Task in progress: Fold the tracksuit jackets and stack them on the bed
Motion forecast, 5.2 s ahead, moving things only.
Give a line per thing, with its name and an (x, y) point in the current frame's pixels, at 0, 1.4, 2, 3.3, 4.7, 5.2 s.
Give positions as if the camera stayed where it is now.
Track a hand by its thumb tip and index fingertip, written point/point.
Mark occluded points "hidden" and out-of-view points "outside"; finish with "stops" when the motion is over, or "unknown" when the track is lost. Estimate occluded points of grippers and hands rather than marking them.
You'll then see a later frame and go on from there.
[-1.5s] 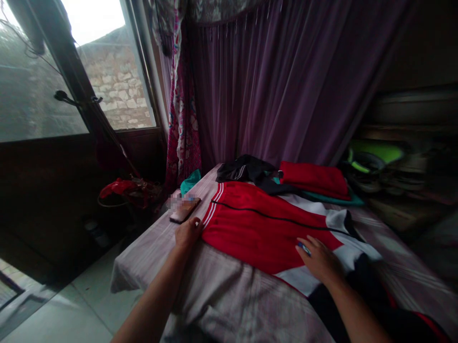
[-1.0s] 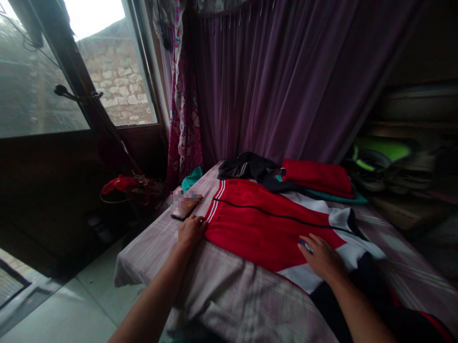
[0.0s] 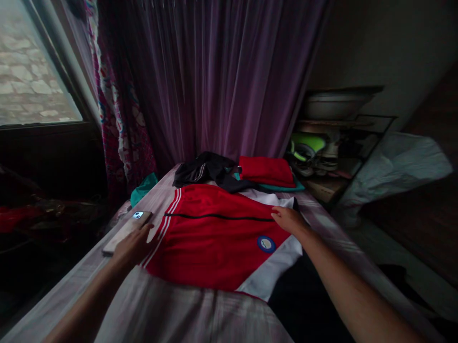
red, white and navy tracksuit jacket: (229, 240) (230, 237) (232, 238) (230, 232) (237, 223) (234, 221)
left hand: (156, 237)/(155, 229) (207, 226)/(211, 215) (198, 236)/(201, 228) (185, 277)/(194, 262) (174, 218)/(171, 220) (169, 227)/(163, 220)

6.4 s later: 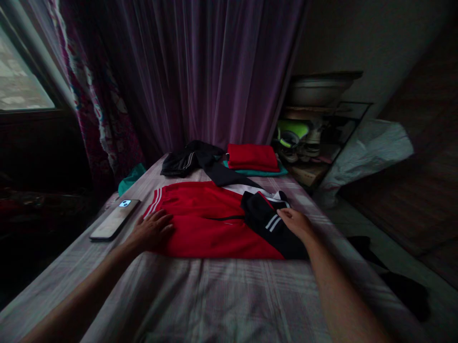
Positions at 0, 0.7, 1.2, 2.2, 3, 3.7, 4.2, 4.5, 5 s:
left hand: (170, 225)/(172, 218) (250, 220)/(257, 207) (187, 205)/(199, 199) (167, 231)/(177, 218) (191, 226)/(191, 214) stops
right hand: (276, 212)/(275, 215) (272, 206)/(268, 207) (286, 228)/(279, 220) (268, 211)/(262, 207) (234, 230)/(234, 216) (269, 229)/(268, 217) stops

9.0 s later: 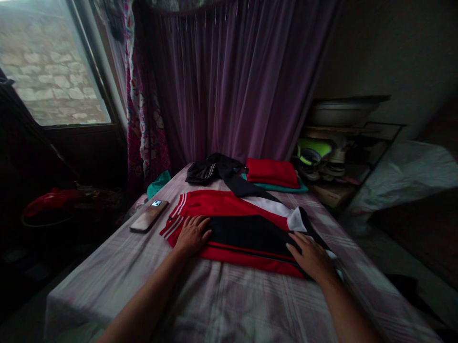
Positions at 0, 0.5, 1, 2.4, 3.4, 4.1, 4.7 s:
red, white and navy tracksuit jacket: (242, 232) (242, 232) (242, 232) (235, 225) (236, 223) (247, 226) (250, 228)
left hand: (211, 230)/(211, 219) (211, 230)/(211, 219) (211, 230)/(211, 220) (198, 200)/(192, 191) (188, 201)/(194, 203) (240, 204)/(251, 204) (218, 225)/(220, 224)
right hand: (289, 244)/(287, 235) (289, 244)/(287, 234) (290, 243)/(287, 234) (250, 188)/(252, 191) (252, 208)/(250, 209) (254, 236)/(248, 230) (266, 220)/(262, 216)

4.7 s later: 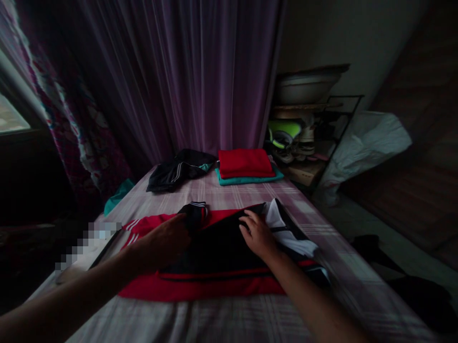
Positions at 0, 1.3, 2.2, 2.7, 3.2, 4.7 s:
red, white and navy tracksuit jacket: (218, 250) (217, 249) (212, 249) (209, 251) (210, 251) (216, 250)
right hand: (242, 225)/(237, 219) (262, 225)/(253, 222) (254, 219)/(252, 222) (229, 247)/(220, 248) (250, 242)/(237, 241) (239, 231)/(240, 217)

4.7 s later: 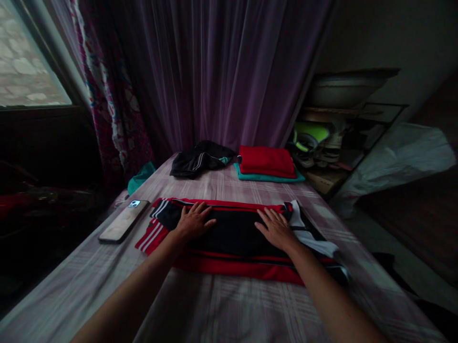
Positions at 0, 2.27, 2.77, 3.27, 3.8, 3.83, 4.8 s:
red, white and navy tracksuit jacket: (233, 237) hidden (259, 240) (265, 238) (265, 243) (265, 243) (237, 237)
right hand: (256, 224)/(257, 211) (263, 238)/(256, 231) (275, 232)/(269, 225) (280, 230)/(273, 223) (224, 270)/(225, 240) (222, 271)/(225, 239) (232, 237)/(230, 215)

